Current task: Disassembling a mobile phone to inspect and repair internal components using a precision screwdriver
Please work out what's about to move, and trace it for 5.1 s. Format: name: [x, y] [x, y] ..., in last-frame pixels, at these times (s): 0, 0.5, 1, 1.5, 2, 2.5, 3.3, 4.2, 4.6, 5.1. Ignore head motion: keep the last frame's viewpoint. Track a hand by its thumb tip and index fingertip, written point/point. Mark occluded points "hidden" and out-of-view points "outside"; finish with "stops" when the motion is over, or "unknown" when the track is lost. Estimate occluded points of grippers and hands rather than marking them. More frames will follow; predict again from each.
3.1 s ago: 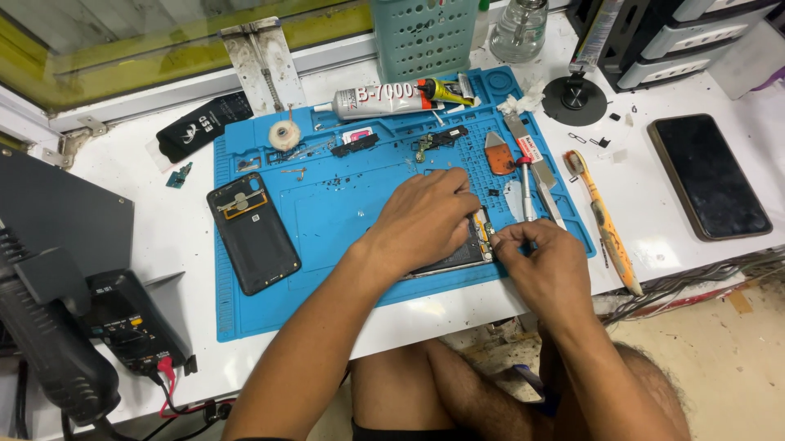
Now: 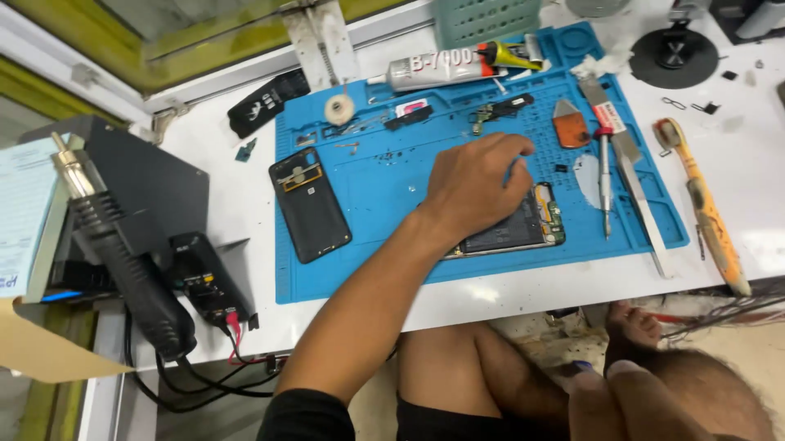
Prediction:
black plastic speaker cover: [408, 118] [408, 118] [408, 118] [408, 118] [408, 118] hidden hidden [542, 139] [631, 233] [608, 244]
left hand: [520, 165]/[531, 150] [524, 173]/[536, 160] [507, 160]/[522, 153] [501, 155]/[510, 148] [492, 143]/[493, 145] [455, 122]/[458, 108] [423, 128]/[428, 108] [528, 145]/[532, 140] [631, 259]/[640, 243] [608, 288]/[631, 215]

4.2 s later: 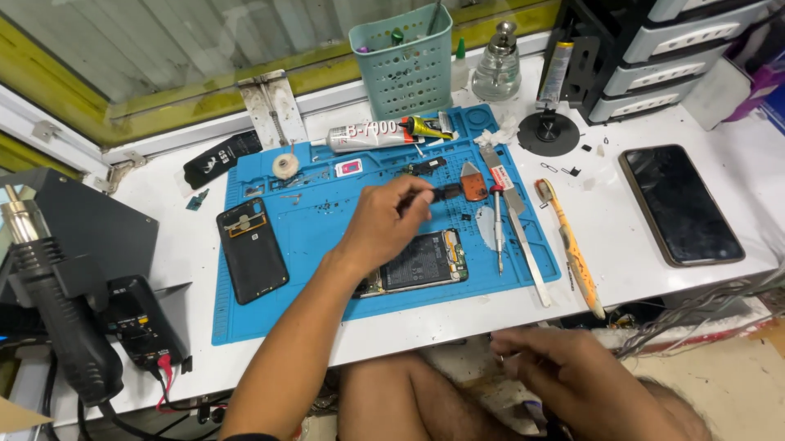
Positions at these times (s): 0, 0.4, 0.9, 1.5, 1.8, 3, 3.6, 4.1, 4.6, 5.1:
black plastic speaker cover: [444, 192] [507, 267] [491, 276] [454, 254] stops
left hand: [429, 197]/[435, 193] [500, 287]/[507, 274] [488, 311]/[500, 252] [457, 280]/[458, 231] [458, 283]/[455, 231] [461, 281]/[457, 237] [460, 275]/[460, 234] [461, 269]/[457, 241] [462, 271]/[455, 243] [462, 275]/[460, 237]
right hand: [516, 362]/[494, 343] [522, 293]/[513, 257] [495, 300]/[492, 263] [488, 311]/[490, 268] [485, 314]/[487, 271] [478, 320]/[481, 275] stops

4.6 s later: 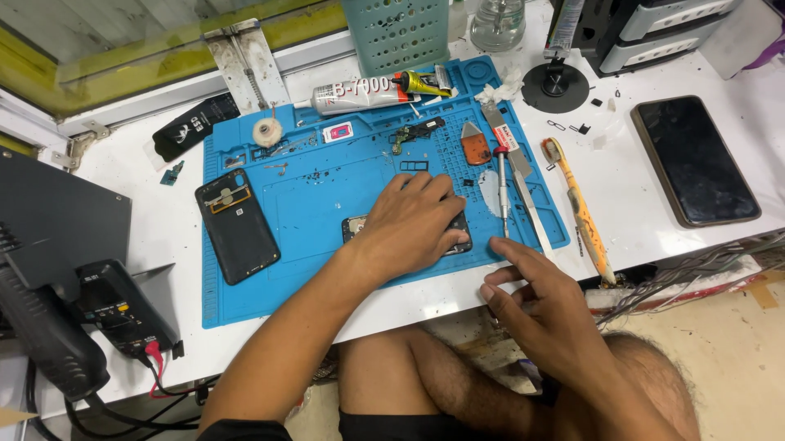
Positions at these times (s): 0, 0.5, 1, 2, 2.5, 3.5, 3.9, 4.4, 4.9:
silver precision screwdriver with red cap: [503, 190] [503, 190] [503, 190] [503, 190] [503, 190] [486, 176] [420, 154] [417, 156] [438, 155]
left hand: [466, 240]/[457, 210] [467, 244]/[463, 204] [469, 246]/[448, 224] [468, 248]/[444, 223] [457, 232]/[458, 192] [275, 128]/[290, 126] [296, 131]/[308, 131] [298, 131]/[310, 135] [350, 143]/[359, 133]
right hand: [489, 291]/[489, 244] [483, 291]/[486, 245] [475, 286]/[478, 240] [475, 283]/[478, 238] [488, 270]/[491, 232] [490, 174]/[510, 130] [434, 155]/[434, 147] [432, 151]/[434, 150] [456, 143]/[455, 145]

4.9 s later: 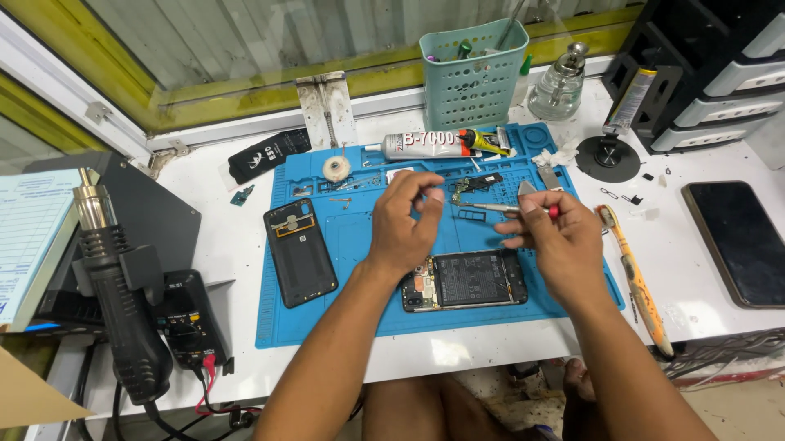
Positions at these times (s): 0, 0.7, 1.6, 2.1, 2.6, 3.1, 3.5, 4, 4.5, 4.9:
silver precision screwdriver with red cap: [510, 209] [559, 225] [585, 228] [590, 231] [589, 232] [590, 234] [590, 234] [581, 232] [580, 233] [575, 251]
left hand: [436, 191]/[441, 182] [492, 230]/[502, 223] [496, 241]/[492, 249] [501, 249]/[505, 244] [502, 253]/[507, 245] [502, 249]/[507, 244] [502, 249]/[508, 246] [500, 246]/[505, 245] [494, 253]/[513, 240] [523, 285]/[527, 266]
right hand: [528, 202]/[525, 202] [586, 209]/[578, 210] [591, 211]/[632, 191] [597, 222]/[642, 202] [592, 224]/[636, 208] [595, 225]/[637, 209] [593, 227]/[635, 210] [562, 236]/[620, 196] [563, 239]/[617, 192] [562, 258]/[588, 205]

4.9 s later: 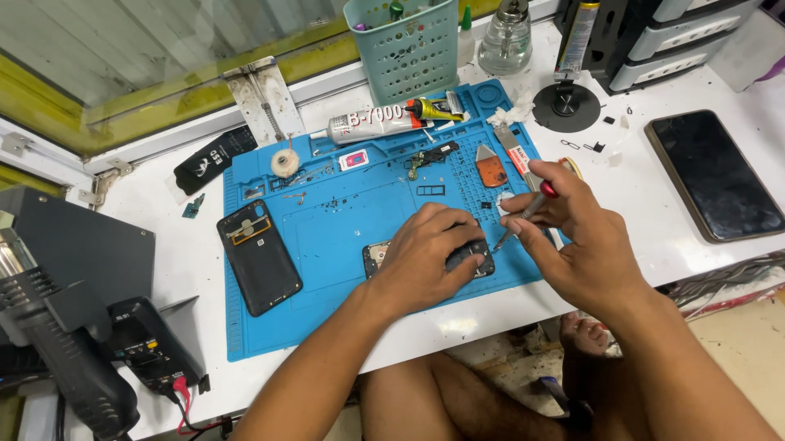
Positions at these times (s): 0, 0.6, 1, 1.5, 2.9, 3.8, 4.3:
silver precision screwdriver with red cap: [524, 217] [519, 226] [512, 236] [498, 243] [501, 241] [511, 236] [509, 239]
left hand: [482, 259]/[484, 237] [484, 263]/[483, 240] [483, 262]/[484, 244] [483, 262]/[482, 248] [479, 251]/[484, 246] [484, 272]/[488, 266] [474, 270]/[482, 268]
right hand: [513, 226]/[530, 167] [511, 239]/[520, 182] [502, 252]/[508, 196] [496, 265]/[487, 210] [485, 256]/[501, 214] [504, 253]/[502, 207] [505, 254]/[501, 207]

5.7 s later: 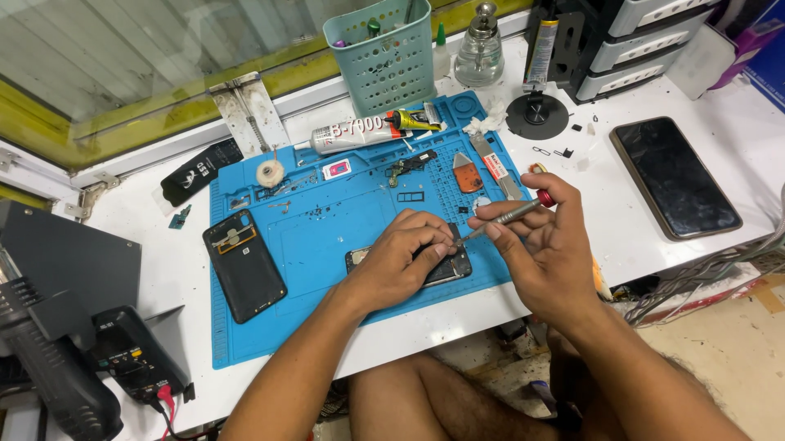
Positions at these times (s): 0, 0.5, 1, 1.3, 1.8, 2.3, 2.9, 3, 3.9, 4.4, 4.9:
silver precision screwdriver with red cap: [507, 218] [505, 219] [507, 216] [497, 224] [484, 228] [481, 215] [478, 209] [478, 210] [480, 212] [482, 219] [475, 217]
left hand: [447, 240]/[443, 260] [448, 241]/[447, 256] [448, 246]/[459, 245] [452, 257]/[457, 233] [460, 272]/[458, 245] [463, 267]/[456, 244] [465, 263]/[452, 248] [465, 265]/[453, 250] [463, 270]/[450, 254] [466, 270]/[454, 258] [470, 273]/[454, 255]
right hand: [491, 228]/[523, 180] [489, 231]/[521, 183] [492, 227]/[525, 181] [491, 232]/[508, 186] [483, 240]/[482, 194] [478, 226]/[475, 186] [474, 230]/[463, 186] [479, 232]/[467, 186] [481, 231]/[473, 181] [479, 240]/[480, 183] [474, 236]/[469, 189]

